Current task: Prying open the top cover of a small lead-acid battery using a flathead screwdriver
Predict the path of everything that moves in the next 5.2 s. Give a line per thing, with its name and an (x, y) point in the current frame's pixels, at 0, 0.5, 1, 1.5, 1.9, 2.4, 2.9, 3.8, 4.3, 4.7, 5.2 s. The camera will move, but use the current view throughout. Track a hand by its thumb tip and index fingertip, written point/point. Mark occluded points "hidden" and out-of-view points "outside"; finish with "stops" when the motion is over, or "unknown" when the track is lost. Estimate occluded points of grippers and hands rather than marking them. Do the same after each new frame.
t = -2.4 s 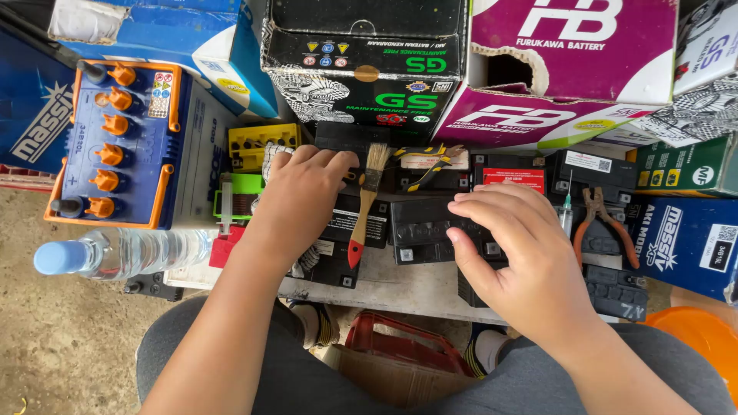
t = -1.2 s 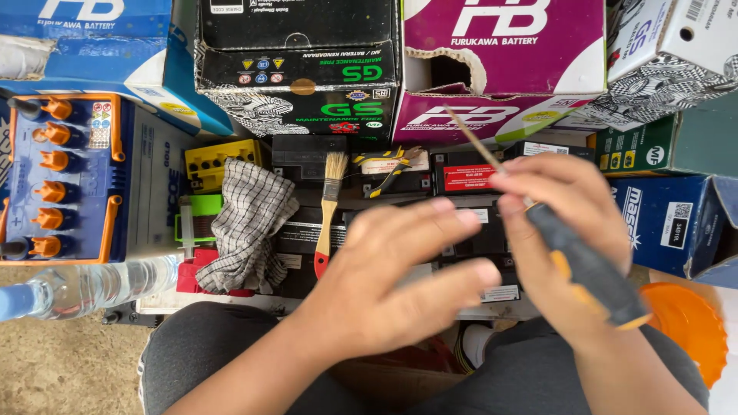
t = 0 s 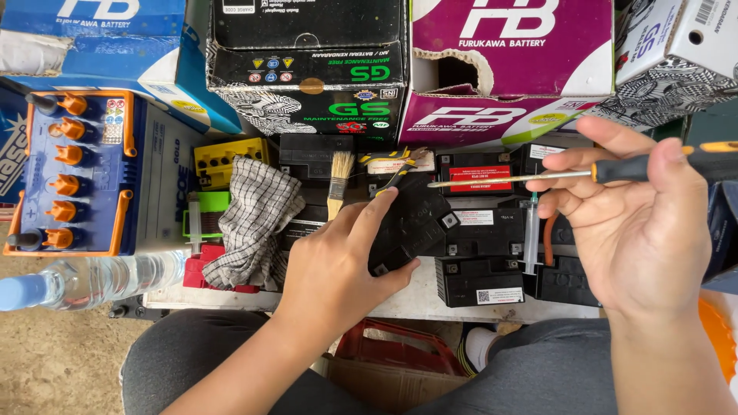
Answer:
flathead screwdriver with black and orange handle: (594, 173) (603, 181) (592, 192) (587, 184) (574, 187) (565, 193) (556, 193) (553, 190) (556, 192) (557, 188) (555, 203)
left hand: (411, 263)/(389, 190) (386, 308)/(423, 170) (406, 288)/(443, 186) (389, 296)/(416, 164) (410, 287)/(403, 166) (392, 222)/(396, 158) (392, 219)/(398, 166) (391, 217)/(387, 158) (390, 216)/(389, 159) (387, 219)/(387, 157) (388, 220)/(389, 163)
right hand: (668, 146)/(579, 128) (645, 156)/(617, 124) (695, 139)/(600, 164) (661, 155)/(610, 167) (678, 152)/(594, 177) (693, 179)/(585, 187) (679, 181)/(575, 187) (630, 173)/(573, 178) (598, 174)/(559, 182) (596, 173)/(567, 182) (591, 185)/(564, 194)

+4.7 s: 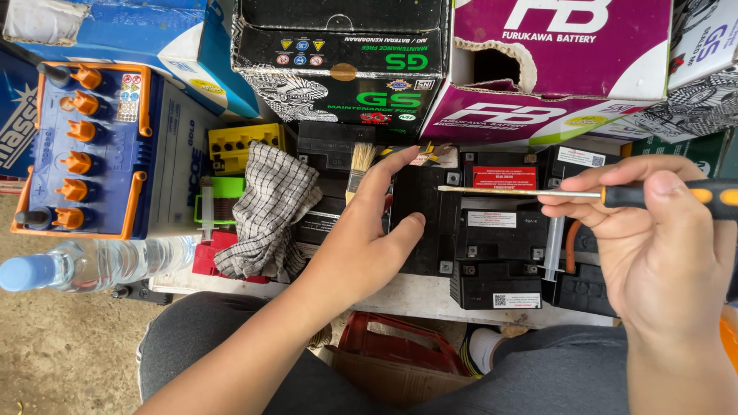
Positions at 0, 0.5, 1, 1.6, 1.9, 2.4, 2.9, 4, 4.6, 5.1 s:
flathead screwdriver with black and orange handle: (603, 196) (601, 212) (604, 212) (602, 214) (603, 221) (602, 239) (600, 249) (648, 196) (578, 193) (579, 210)
left hand: (416, 218)/(418, 152) (417, 218)/(421, 158) (418, 218)/(422, 158) (416, 217)/(423, 162) (414, 217)/(423, 159) (416, 217)/(422, 158) (400, 211)/(421, 153) (414, 214)/(427, 161) (464, 213)/(474, 176) (431, 200)/(411, 169)
right hand: (649, 183)/(614, 190) (645, 195)/(612, 203) (650, 196)/(615, 204) (644, 197)/(596, 203) (645, 207)/(619, 169) (636, 231)/(603, 223) (625, 262)/(614, 243) outside/(671, 150) (626, 229)/(576, 205) (613, 262)/(596, 262)

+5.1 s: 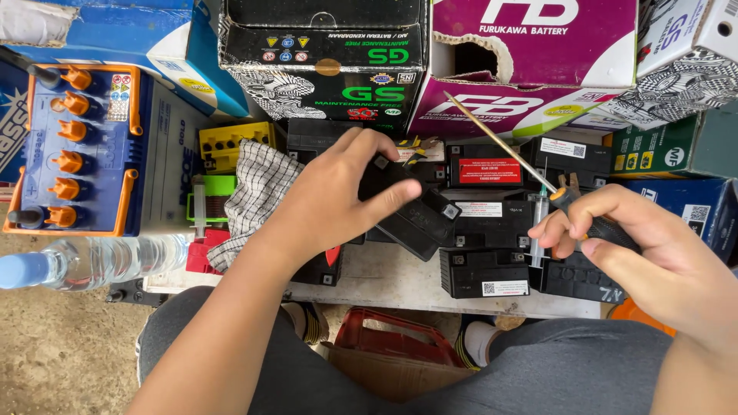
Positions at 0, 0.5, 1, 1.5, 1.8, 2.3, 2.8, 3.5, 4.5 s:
flathead screwdriver with black and orange handle: (557, 195) (544, 193) (539, 225) (547, 252) (560, 258) (548, 270) (510, 302) (493, 306) (518, 288)
left hand: (414, 187)/(395, 160) (410, 261)/(406, 174) (402, 249)/(393, 169) (423, 256)/(396, 160) (435, 248)/(406, 160) (434, 242)/(408, 163) (437, 242)/(406, 166) (434, 246)/(411, 164) (435, 244)/(432, 168)
right hand: (590, 243)/(573, 243) (567, 238)/(554, 177) (557, 244)/(541, 221) (565, 270)/(544, 239) (579, 280)/(552, 246) (562, 292)/(545, 256) (513, 334)/(506, 283) (492, 336)/(488, 281) (525, 328)/(514, 270)

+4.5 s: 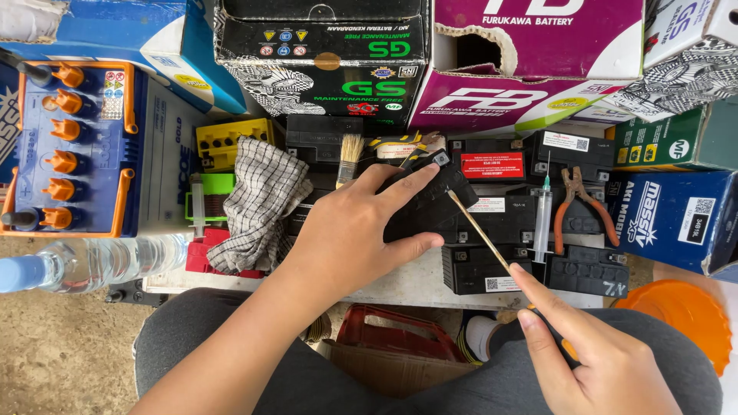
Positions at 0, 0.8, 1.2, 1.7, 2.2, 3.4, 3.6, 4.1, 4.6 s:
flathead screwdriver with black and orange handle: (521, 285) (508, 284) (519, 278) (496, 281) (493, 280) (500, 282) (504, 292) (498, 285) (500, 280)
right hand: (529, 324)/(517, 266) (510, 317)/(506, 259) (532, 317)/(514, 254) (502, 323)/(496, 262) (497, 317)/(493, 262) (501, 311)/(494, 258) (510, 326)/(500, 271) (505, 318)/(496, 262) (501, 306)/(491, 258)

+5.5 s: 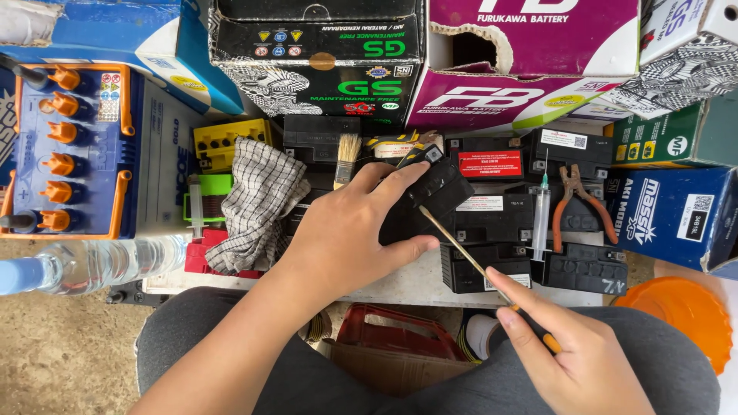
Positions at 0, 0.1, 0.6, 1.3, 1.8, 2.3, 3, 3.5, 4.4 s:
flathead screwdriver with black and orange handle: (498, 289) (495, 289) (487, 287) (493, 287) (484, 289) (472, 271) (516, 281) (512, 271) (503, 277)
left hand: (433, 242)/(422, 163) (432, 242)/(422, 160) (432, 241)/(408, 148) (430, 239)/(410, 152) (432, 238)/(410, 151) (433, 242)/(413, 153) (433, 242)/(421, 151) stops
right hand: (505, 323)/(493, 273) (500, 322)/(492, 272) (489, 312)/(483, 266) (497, 316)/(488, 266) (489, 318)/(482, 273) (474, 303)/(470, 254) (521, 306)/(517, 264) (513, 294)/(509, 256) (507, 298)/(499, 258)

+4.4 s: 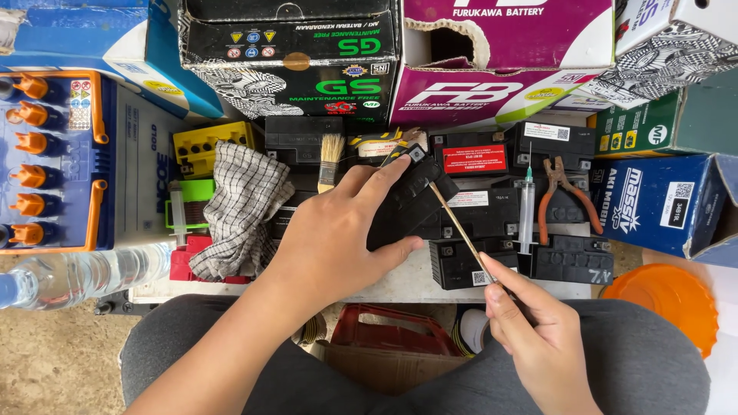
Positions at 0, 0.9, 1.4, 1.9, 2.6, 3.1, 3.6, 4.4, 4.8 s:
right hand: (494, 294)/(485, 254) (493, 292)/(484, 254) (490, 293)/(483, 255) (487, 292)/(480, 255) (484, 293)/(476, 256) (498, 288)/(493, 250) (499, 279)/(479, 241) (500, 281)/(479, 243) (496, 301)/(489, 261)

